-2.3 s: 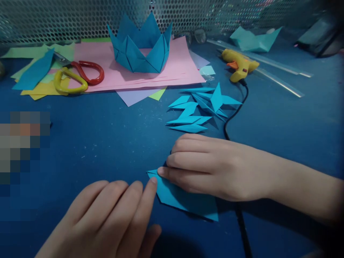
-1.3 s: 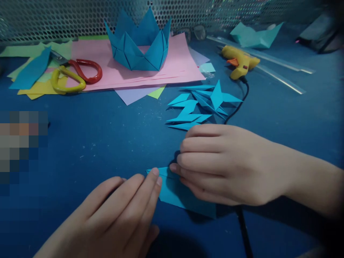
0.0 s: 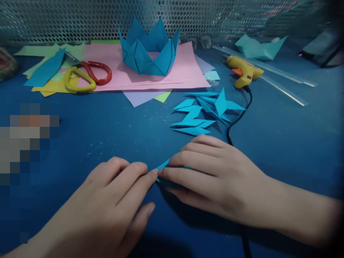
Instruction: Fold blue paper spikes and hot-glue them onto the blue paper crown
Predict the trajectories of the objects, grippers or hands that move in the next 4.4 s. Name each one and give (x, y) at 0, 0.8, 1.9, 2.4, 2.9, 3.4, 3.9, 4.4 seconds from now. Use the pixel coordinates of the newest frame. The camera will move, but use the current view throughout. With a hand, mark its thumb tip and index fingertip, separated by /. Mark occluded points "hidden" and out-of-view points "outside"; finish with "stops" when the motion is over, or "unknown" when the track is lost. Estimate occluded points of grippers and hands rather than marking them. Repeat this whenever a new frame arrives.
left hand: (148, 196)/(158, 176) (143, 207)/(161, 186) (151, 202)/(157, 183) (149, 202)/(153, 176) (145, 203)/(163, 182) (145, 199)/(168, 181) (153, 200)/(170, 183) (147, 205)/(164, 183)
right hand: (169, 178)/(168, 178) (169, 172)/(168, 180) (170, 167)/(181, 180) (170, 168)/(183, 180) (175, 170)/(194, 182) (191, 171)/(188, 177) (206, 167)/(186, 168) (196, 167)/(182, 166)

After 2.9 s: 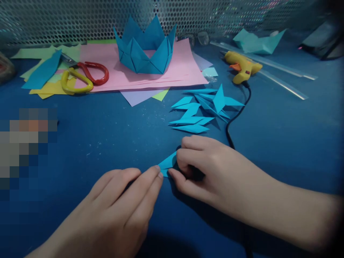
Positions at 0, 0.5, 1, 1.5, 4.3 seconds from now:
partly folded blue paper: (176, 166) (176, 166) (181, 168) (179, 168) (155, 194)
left hand: (143, 202)/(161, 180) (143, 198)/(166, 179) (150, 199)/(168, 181) (145, 203)/(162, 181) (156, 239)/(169, 229)
right hand: (173, 168)/(192, 179) (189, 169)/(186, 175) (203, 164)/(184, 166) (193, 164)/(180, 164) (165, 174)/(173, 186)

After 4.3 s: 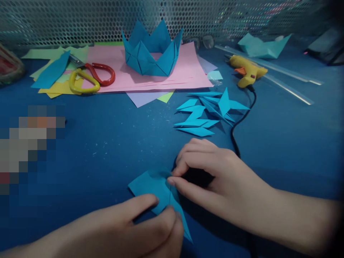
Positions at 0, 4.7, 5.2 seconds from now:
partly folded blue paper: (162, 195) (173, 194) (165, 172)
right hand: (172, 175)/(181, 187) (178, 215)/(176, 190) (186, 177)/(175, 181)

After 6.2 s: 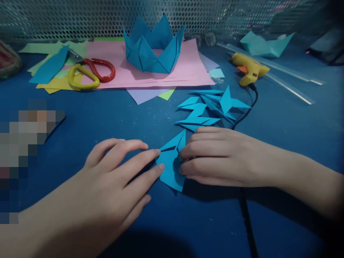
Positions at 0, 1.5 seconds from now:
partly folded blue paper: (172, 161) (167, 168)
left hand: (144, 181)/(162, 168) (151, 179)/(159, 184)
right hand: (187, 169)/(183, 172) (176, 213)/(159, 205)

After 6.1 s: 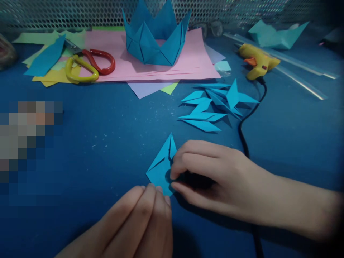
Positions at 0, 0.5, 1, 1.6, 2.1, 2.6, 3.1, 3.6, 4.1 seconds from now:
partly folded blue paper: (166, 171) (166, 170) (165, 170) (165, 170) (164, 170) (165, 171) (166, 170) (171, 176) (166, 179)
right hand: (176, 179)/(173, 187) (181, 184)/(178, 198) (182, 180)/(170, 188) (177, 178)/(168, 190) (187, 183)/(167, 192) (197, 183)/(170, 190) (184, 187)/(179, 189) (179, 195)/(181, 202) (172, 192)/(173, 195)

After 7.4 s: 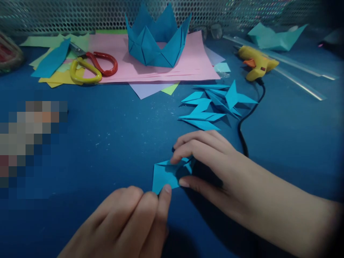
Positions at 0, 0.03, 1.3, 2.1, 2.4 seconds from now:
partly folded blue paper: (170, 176) (171, 176) (187, 186) (184, 186) (184, 185)
left hand: (155, 213)/(169, 196) (155, 213)/(169, 196) (161, 214)/(173, 191) (161, 224)/(178, 187) (162, 217)/(177, 186)
right hand: (185, 169)/(174, 167) (185, 170)/(170, 166) (179, 159)/(180, 169) (177, 171)/(174, 175) (172, 173)/(166, 170)

